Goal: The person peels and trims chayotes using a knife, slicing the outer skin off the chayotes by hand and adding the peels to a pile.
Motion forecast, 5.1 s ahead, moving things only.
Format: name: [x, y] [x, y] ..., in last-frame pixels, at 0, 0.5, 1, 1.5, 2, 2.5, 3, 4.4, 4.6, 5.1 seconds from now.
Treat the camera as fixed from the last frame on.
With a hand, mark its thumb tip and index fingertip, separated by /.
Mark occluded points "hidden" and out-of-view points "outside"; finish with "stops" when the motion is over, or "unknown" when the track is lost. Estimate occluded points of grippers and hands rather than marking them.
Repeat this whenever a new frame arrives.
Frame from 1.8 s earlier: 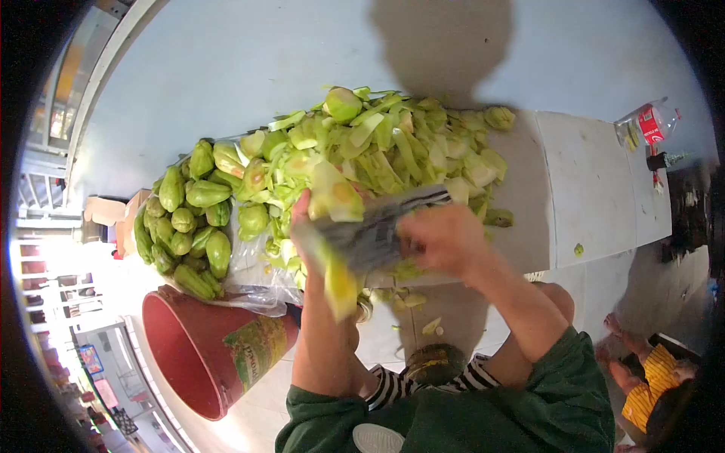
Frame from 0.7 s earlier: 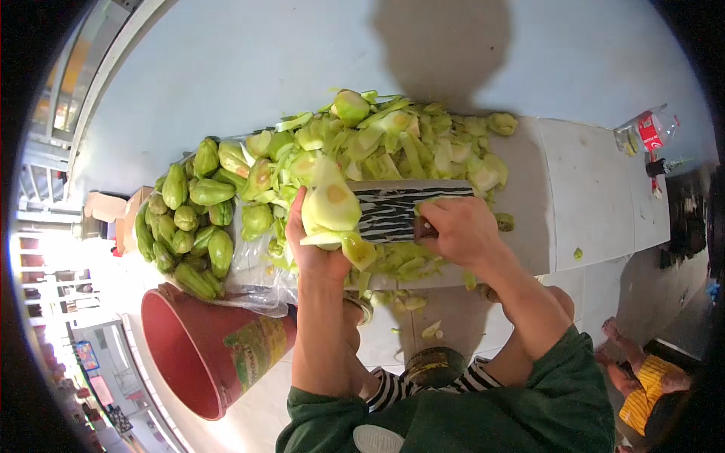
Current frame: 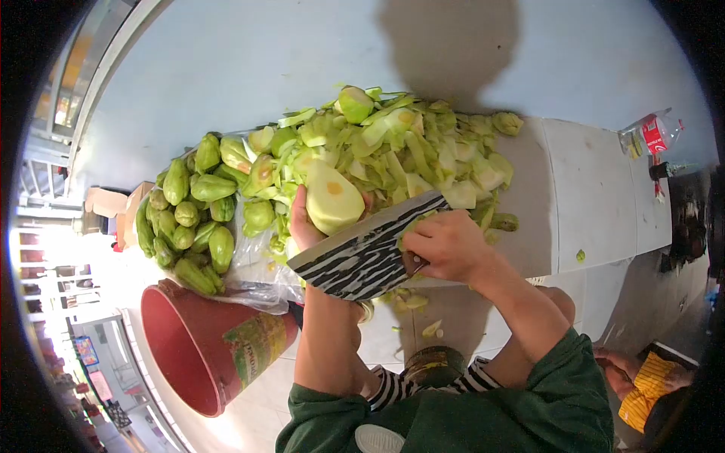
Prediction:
cleaver with black striped blade: [365, 251] [376, 229] [399, 178] [411, 158] [364, 235] [364, 230] [370, 229] [391, 173] [383, 170] [387, 235]
peeled chayote: [333, 199] [334, 193] [343, 206] [330, 199] [329, 208] [337, 214] [346, 220] [381, 210] [380, 207] [386, 208]
left hand: [299, 191]/[336, 176] [298, 189]/[329, 174] [308, 190]/[335, 172] [296, 184]/[320, 169] [299, 189]/[315, 183] [308, 187]/[322, 181] [314, 186]/[321, 178] [370, 213]/[370, 196] [365, 210]/[367, 194] [370, 205]/[376, 186]
right hand: [407, 263]/[411, 244] [420, 248]/[421, 232] [441, 209]/[445, 198] [433, 207]/[448, 212] [398, 272]/[413, 269] [395, 271]/[415, 269] [391, 272]/[408, 271] [418, 273]/[425, 259] [404, 268]/[412, 249] [413, 272]/[419, 254]

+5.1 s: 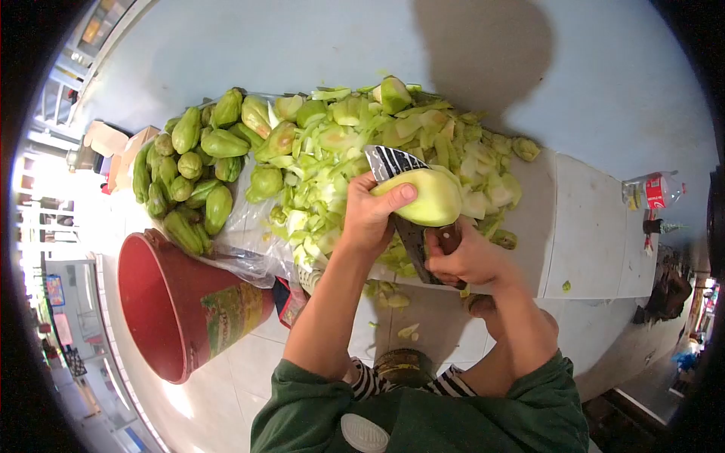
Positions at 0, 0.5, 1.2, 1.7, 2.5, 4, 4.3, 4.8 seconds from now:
cleaver with black striped blade: [410, 224] [411, 227] [414, 230] [410, 230] [405, 221] [426, 192] stops
peeled chayote: [423, 196] [428, 196] [432, 195] [425, 194] [362, 151] [345, 156] [348, 157] [357, 160]
peeled chayote half: hidden hidden hidden hidden [414, 190] [504, 140] stops
left hand: [412, 189]/[414, 174] [418, 193]/[418, 177] [417, 196]/[423, 173] [384, 164]/[422, 163] [350, 156]/[354, 138] [302, 134]/[344, 112] [307, 135]/[344, 114] [316, 136]/[359, 127]
right hand: [428, 265]/[437, 249] [423, 266]/[438, 256] [434, 272]/[447, 256] [427, 272]/[440, 260] [431, 262]/[442, 254] [450, 208]/[454, 226] [445, 208]/[455, 227] [446, 204]/[456, 226]

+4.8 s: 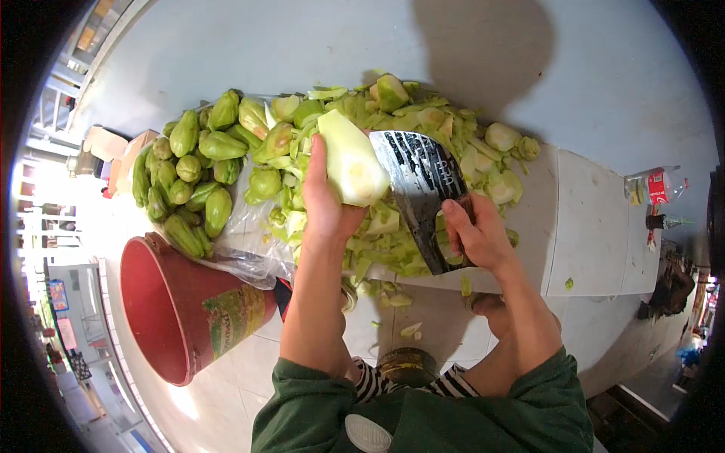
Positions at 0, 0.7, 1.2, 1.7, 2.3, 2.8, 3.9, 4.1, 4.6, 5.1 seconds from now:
cleaver with black striped blade: [420, 190] [425, 179] [428, 176] [494, 131] [361, 224] [363, 217] [431, 171] [433, 183] [430, 188] [436, 178]
peeled chayote: [352, 161] [394, 189] [399, 186] [358, 170] [326, 170] [335, 167] [368, 166] [359, 166] [366, 167] [386, 174]
left hand: [310, 138]/[355, 126] [362, 151]/[401, 149] [370, 158]/[390, 147] [320, 154]/[351, 133] [289, 172]/[308, 140] [301, 174]/[317, 141] [327, 146]/[360, 129] [316, 145]/[353, 126] [325, 148]/[358, 132] [350, 151]/[377, 142]
right hand: [444, 204]/[455, 226] [438, 197]/[448, 229] [415, 217]/[451, 229] [460, 173]/[488, 191] [409, 257]/[408, 238] [408, 252]/[409, 239] [444, 206]/[453, 205] [454, 207]/[457, 223] [451, 206]/[461, 226] [447, 200]/[462, 226]

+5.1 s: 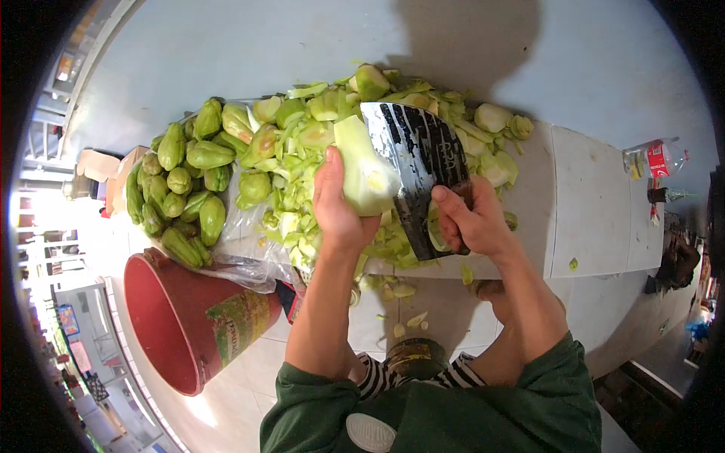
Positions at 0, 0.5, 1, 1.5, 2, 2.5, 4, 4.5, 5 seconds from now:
cleaver with black striped blade: [419, 168] [413, 166] [408, 165] [475, 122] [413, 182] [488, 124] [507, 170] [513, 176] [542, 170]
peeled chayote: [366, 169] [373, 173] [360, 154] [334, 162] [357, 152] [337, 162] hidden [414, 175] [175, 252]
left hand: [326, 149]/[354, 136] [340, 148]/[371, 136] [354, 156]/[354, 128] [290, 149]/[325, 122] [373, 158]/[362, 136] [303, 131]/[338, 118] [456, 215]/[482, 168] [418, 186]/[409, 139] [167, 255]/[166, 250]
right hand: [432, 191]/[452, 216] [426, 188]/[443, 215] [416, 194]/[436, 227] [482, 150]/[491, 162] [450, 208]/[463, 196] [475, 161]/[487, 162] [519, 195]/[511, 207] [528, 199]/[523, 215] [551, 207]/[550, 219]

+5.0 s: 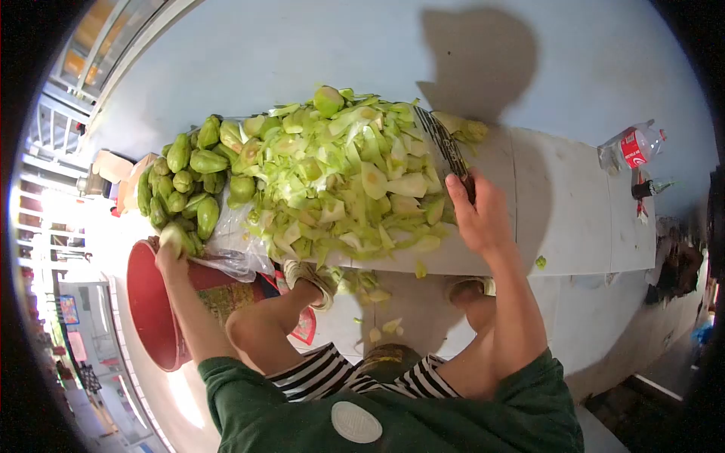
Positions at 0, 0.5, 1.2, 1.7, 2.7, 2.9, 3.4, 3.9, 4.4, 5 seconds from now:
cleaver with black striped blade: [442, 147] [491, 154] [518, 139] [495, 133] [362, 185] [345, 189] [330, 176] [334, 173] [335, 165] [337, 153]
peeled chayote half: [450, 122] [450, 122] [441, 116] [444, 114] [293, 161] [288, 160] [272, 159] [274, 156] [286, 152] [309, 160]
left hand: [166, 239]/[166, 236] [136, 265]/[138, 254] [448, 136]/[452, 116] [443, 124]/[437, 105] [277, 155]/[308, 144] [270, 153]/[295, 139] [243, 143]/[273, 135] [248, 140]/[275, 132] [261, 136]/[290, 129] [280, 136]/[313, 128]
right hand: [451, 177]/[463, 194] [497, 185]/[505, 202] [521, 168]/[526, 185] [502, 161]/[509, 177] [373, 192]/[394, 199] [357, 191]/[376, 200] [341, 181]/[357, 189] [343, 179]/[358, 185] [344, 172]/[353, 183] [338, 165]/[353, 180]

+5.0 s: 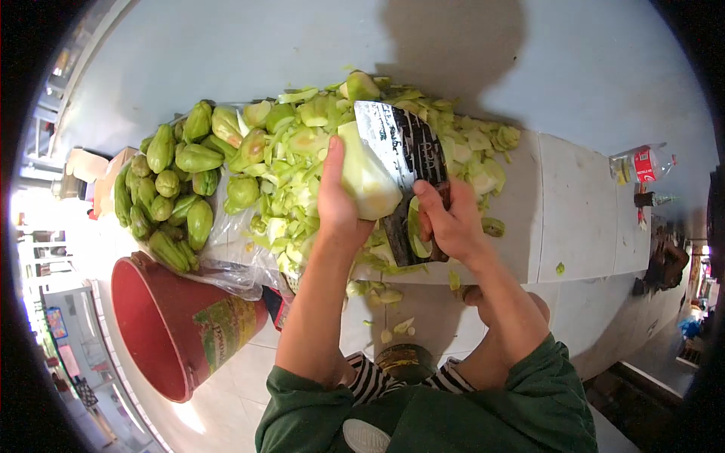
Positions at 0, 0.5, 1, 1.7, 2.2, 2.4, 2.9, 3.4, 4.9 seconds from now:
cleaver with black striped blade: [404, 168] [406, 164] [403, 163] [499, 113] [464, 119] [453, 124] [459, 131] [360, 210] [354, 192]
peeled chayote half: [367, 174] [372, 175] [372, 167] [335, 162] [417, 185] [425, 189] [372, 171] [316, 154] [360, 159]
left hand: [327, 140]/[370, 130] [337, 143]/[374, 136] [342, 148]/[365, 145] [290, 145]/[335, 129] [401, 179]/[410, 144] [421, 211]/[435, 155] [412, 203]/[428, 150] [273, 154]/[308, 121] [337, 163]/[345, 132]
right hand: [411, 186]/[421, 202] [392, 209]/[431, 211] [396, 205]/[421, 188] [481, 140]/[496, 143] [452, 158]/[472, 159] [446, 170]/[464, 164] [459, 174]/[472, 166] [410, 238]/[415, 222] [398, 232]/[404, 221]

